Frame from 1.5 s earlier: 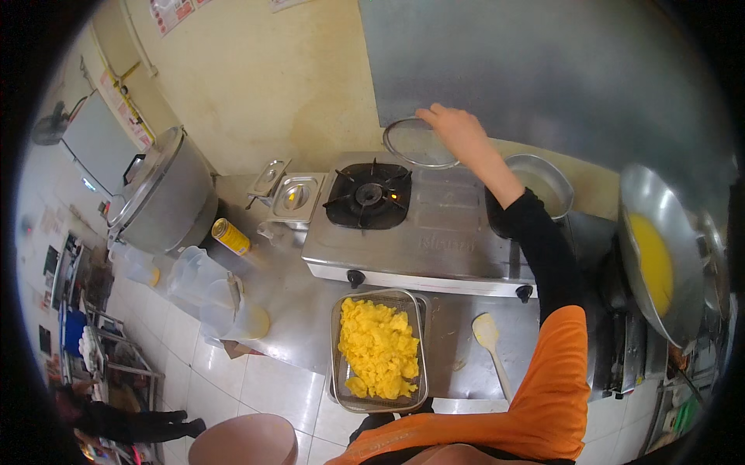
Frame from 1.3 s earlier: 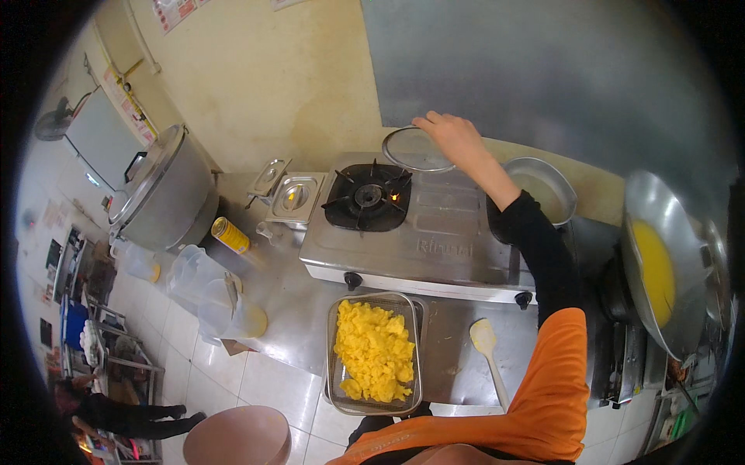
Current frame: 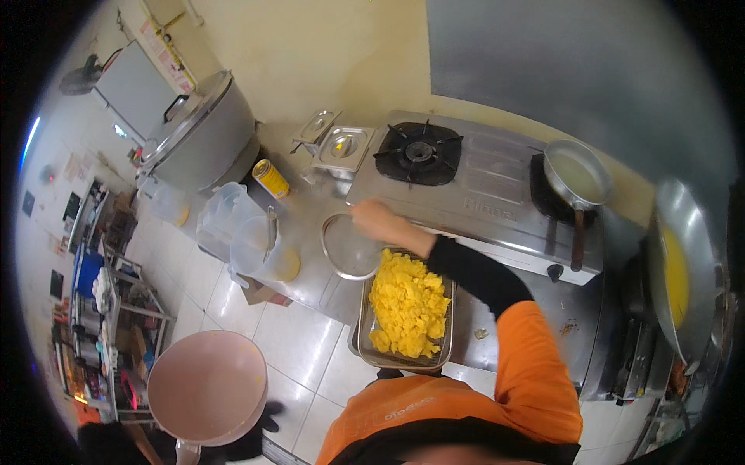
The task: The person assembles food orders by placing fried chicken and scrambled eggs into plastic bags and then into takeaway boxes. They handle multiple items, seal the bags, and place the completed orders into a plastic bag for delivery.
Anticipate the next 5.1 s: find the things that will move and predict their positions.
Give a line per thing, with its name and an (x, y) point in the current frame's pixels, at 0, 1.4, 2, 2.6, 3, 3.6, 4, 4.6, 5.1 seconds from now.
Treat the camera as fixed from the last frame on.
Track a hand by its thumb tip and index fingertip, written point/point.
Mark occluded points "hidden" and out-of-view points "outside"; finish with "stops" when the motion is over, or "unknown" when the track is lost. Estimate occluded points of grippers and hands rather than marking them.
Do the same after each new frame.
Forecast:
round metal mesh strainer: (352, 245) (340, 280) stops
pink frying pan: (207, 387) (411, 117) (430, 141) stops
cream spatula: hidden (511, 314) (486, 205) (410, 316) (402, 347) (406, 284) (431, 308) (423, 343) (497, 227)
left hand: outside (274, 134)/(294, 137) (310, 169)/(327, 166) (380, 368)/(367, 358) (371, 365)/(361, 355) (366, 360)/(353, 347) (365, 358)/(354, 346) (362, 353)/(353, 345) (407, 366)/(388, 362)
right hand: (359, 222)/(355, 218) (509, 367)/(520, 363) (499, 261)/(511, 249) (463, 351)/(452, 329) (456, 372)/(443, 352) (462, 303)/(441, 284) (486, 340)/(462, 315) (479, 381)/(467, 357) (501, 261)/(501, 251)

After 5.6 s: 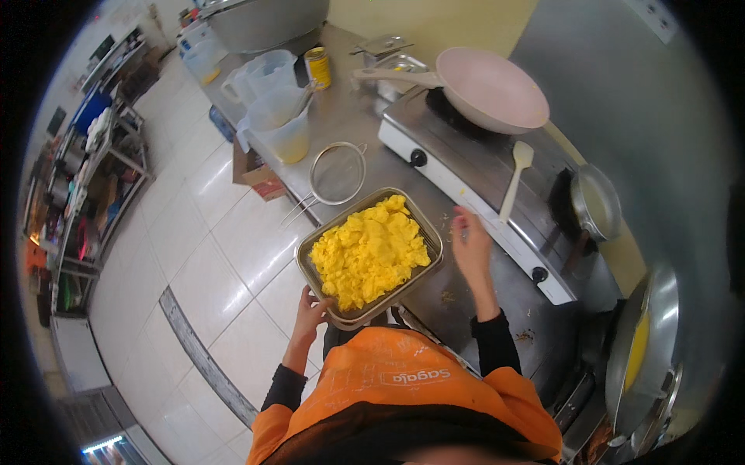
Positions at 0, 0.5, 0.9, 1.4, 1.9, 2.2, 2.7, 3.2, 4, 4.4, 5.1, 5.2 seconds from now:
metal basket tray of scrambled eggs: (369, 255) (301, 304) (167, 347) (109, 352) (87, 374) (72, 364) (57, 342) (53, 339) (46, 304) (48, 298) stops
left hand: (330, 300)/(313, 283) (264, 347)/(253, 326) (167, 395)/(157, 383) (115, 387)/(115, 386) (99, 401)/(101, 403) (79, 385)/(82, 388) (60, 359)/(61, 360) (55, 352)/(56, 354) (45, 313)/(47, 313) (45, 299)/(49, 302) (43, 289)/(45, 289) (45, 287)/(47, 287)
right hand: (462, 221)/(472, 206) (348, 261)/(352, 258) (167, 292)/(176, 286) (103, 316)/(109, 309) (83, 353)/(89, 355) (68, 343)/(73, 343) (53, 323)/(56, 322) (49, 323)/(52, 323) (44, 293)/(47, 292) stops

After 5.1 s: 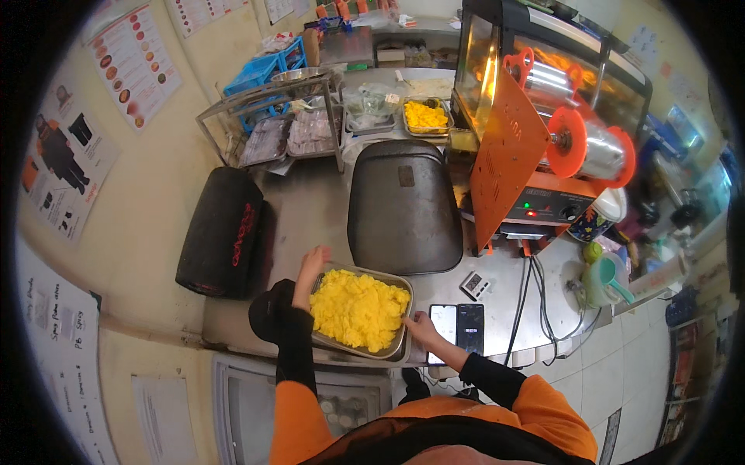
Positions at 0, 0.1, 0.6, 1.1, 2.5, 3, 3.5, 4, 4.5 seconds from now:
metal basket tray of scrambled eggs: (359, 310) (360, 315) (361, 314) (375, 273) (393, 228) (396, 213) (401, 201) (401, 201) hidden
black mesh food cover: (404, 207) (404, 207) (407, 204) (405, 185) (398, 230) (400, 219) (405, 218) (405, 218) hidden
black cap: (270, 312) (270, 312) (270, 312) (270, 312) (270, 312) (312, 285) (288, 300) hidden hidden
left hand: (321, 243)/(328, 246) (331, 235)/(334, 243) (349, 222)/(360, 233) (344, 195)/(354, 192) (335, 261)/(342, 254) (320, 294)/(322, 288) (306, 305)/(294, 302) (611, 309)/(602, 292) (675, 327)/(675, 324)
right hand: (402, 318)/(412, 314) (400, 323)/(410, 320) (398, 326)/(408, 325) (414, 267)/(420, 270) (401, 284)/(391, 283) (399, 257)/(387, 252) (398, 292)/(389, 290) (607, 354)/(593, 347) (687, 340)/(681, 335)

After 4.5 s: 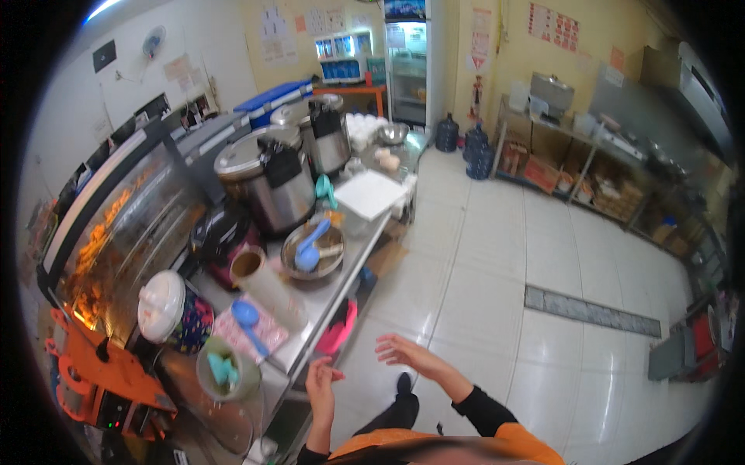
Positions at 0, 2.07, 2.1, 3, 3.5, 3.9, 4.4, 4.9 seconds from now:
paper-wrapped rice ball: (382, 155) (396, 138) (396, 138) (337, 71) (300, 81) (264, 87) (237, 104) (188, 131)
paper-wrapped rice ball: (391, 163) (418, 86) (415, 86) (339, 75) (299, 82) (270, 99) (226, 108) (191, 139)
left hand: (328, 369)/(328, 360) (399, 145)/(395, 153) (399, 144)/(395, 151) (340, 90)/(334, 95) (301, 98)/(298, 103) (266, 102)/(264, 108) (244, 123)/(244, 128) (192, 147)/(191, 153)
right hand: (392, 341)/(378, 341) (421, 96)/(418, 103) (416, 95)/(414, 101) (341, 83)/(338, 89) (298, 96)/(298, 100) (270, 104)/(270, 108) (225, 125)/(226, 129) (192, 155)/(194, 159)

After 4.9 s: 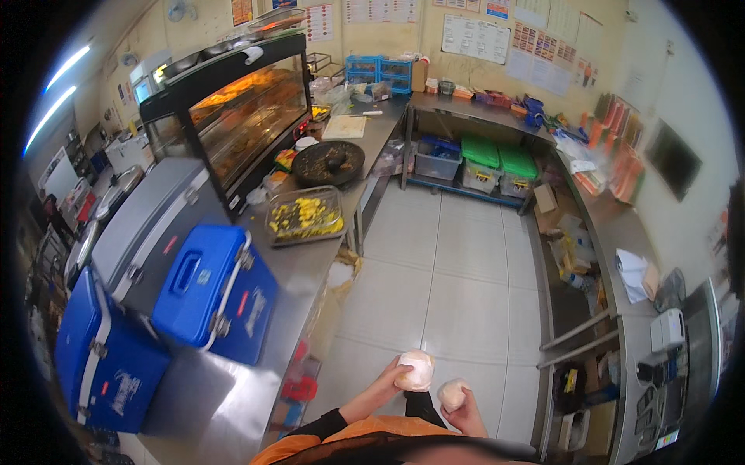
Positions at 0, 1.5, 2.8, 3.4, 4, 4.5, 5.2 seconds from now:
paper-wrapped rice ball: (414, 371) (377, 121) hidden hidden hidden (382, 124) (382, 124)
paper-wrapped rice ball: (453, 395) (385, 114) hidden hidden hidden hidden (393, 119)
blue and pink takeaway box: hidden hidden hidden hidden (485, 78) (461, 73) (435, 95)
blue and pink takeaway box: hidden hidden hidden hidden (482, 96) (464, 82) (420, 104)
left hand: (410, 367)/(412, 356) (375, 122)/(367, 125) (476, 87)/(476, 85) (479, 89)/(479, 86) (483, 94)/(484, 90) (457, 72)/(457, 74) (430, 97)/(428, 100)
right hand: (463, 388)/(452, 385) (382, 112)/(383, 116) (482, 86)/(485, 87) (481, 88)/(485, 88) (488, 81)/(489, 82) (473, 76)/(472, 75) (438, 93)/(430, 94)

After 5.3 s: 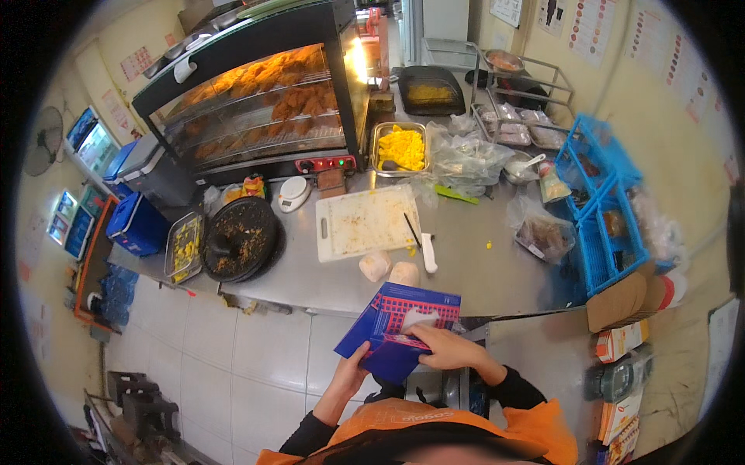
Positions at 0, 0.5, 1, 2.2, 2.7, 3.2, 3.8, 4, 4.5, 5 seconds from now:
blue and pink takeaway box: (392, 355) (496, 247) (400, 215) (376, 214) (376, 214) (376, 214) (376, 214) (376, 214) (376, 214) (377, 223)
blue and pink takeaway box: (404, 312) (471, 241) (491, 234) (467, 215) (478, 215) (471, 227) stops
left hand: (364, 340)/(372, 334) (455, 239)/(440, 218) (386, 212)/(385, 209) (450, 197)/(445, 189) (447, 225)/(447, 214) (449, 211)/(440, 195) (449, 164)/(446, 149) (439, 154)/(434, 137) (456, 289)/(461, 277) (355, 232)/(347, 222)
right hand: (419, 358)/(406, 334) (473, 263)/(482, 253) (410, 240)/(417, 211) (467, 253)/(462, 242) (500, 230)/(500, 226) (462, 108)/(462, 106) (446, 108)/(440, 107) (446, 137)/(442, 130) (417, 218)/(404, 218) (377, 277)/(369, 260)

